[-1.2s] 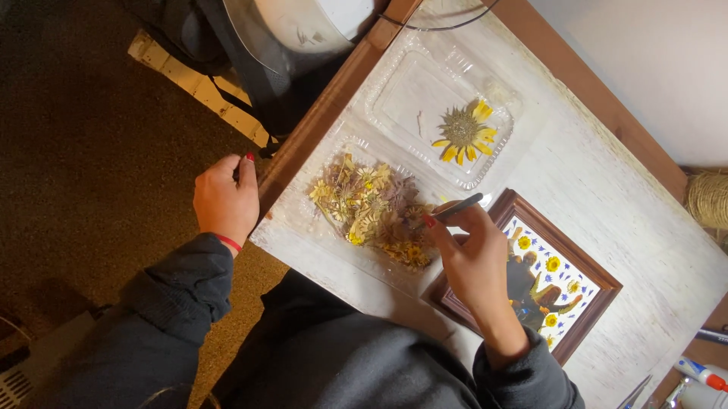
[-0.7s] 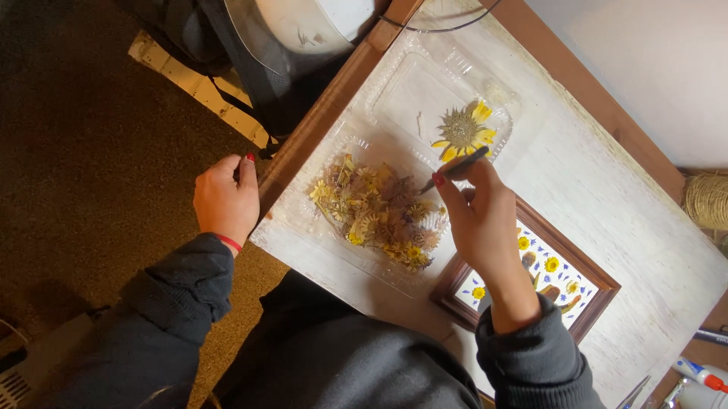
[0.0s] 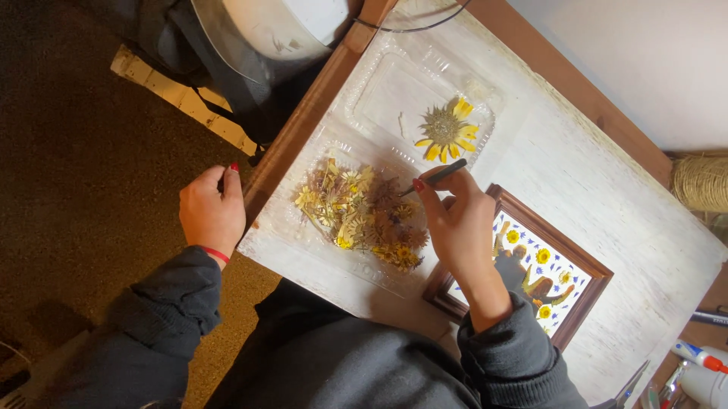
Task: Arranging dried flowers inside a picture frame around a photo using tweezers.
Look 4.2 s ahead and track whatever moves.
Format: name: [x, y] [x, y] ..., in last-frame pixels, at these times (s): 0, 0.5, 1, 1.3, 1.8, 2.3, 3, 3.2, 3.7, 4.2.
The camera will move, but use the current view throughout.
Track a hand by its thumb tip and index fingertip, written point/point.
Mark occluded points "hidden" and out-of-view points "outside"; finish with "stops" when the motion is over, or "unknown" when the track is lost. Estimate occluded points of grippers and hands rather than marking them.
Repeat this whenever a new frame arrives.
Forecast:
metal tweezers: [435, 177] [477, 173] [476, 181] [470, 161] [414, 168] [497, 212] [453, 211] [475, 222] [459, 250] [489, 241]
large mauve dried flower: [386, 193] [410, 183] [392, 196] [381, 183] [362, 185] [356, 180] stops
small pink and blue dried flower: hidden hidden hidden hidden hidden [401, 221] [401, 221] [414, 223] [413, 241] [411, 239]
right hand: [421, 185]/[428, 181] [462, 178]/[462, 178] [458, 188]/[458, 180] [451, 169]/[451, 162] [400, 177]/[408, 175] [484, 220]/[488, 218] [441, 217]/[452, 222] [464, 228]/[466, 224] [449, 257]/[455, 255] [479, 251]/[479, 240]

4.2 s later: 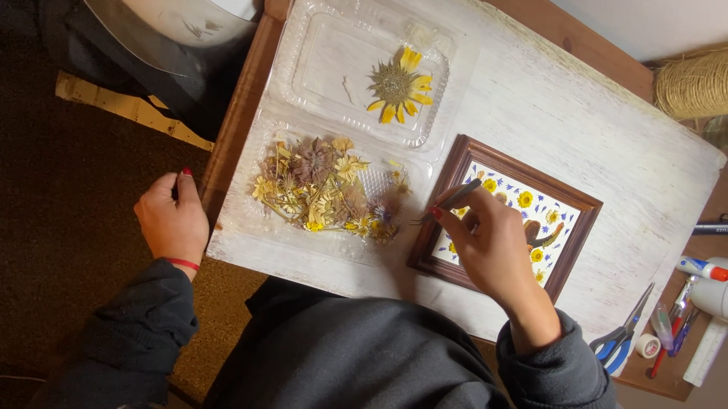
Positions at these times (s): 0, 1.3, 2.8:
metal tweezers: [449, 201] [423, 176] [620, 227]
left hand: [185, 172]/[188, 184] [184, 172]/[187, 187] [185, 193]/[188, 204]
right hand: [440, 214]/[440, 202] [412, 181]/[422, 177] [604, 226]/[610, 226]

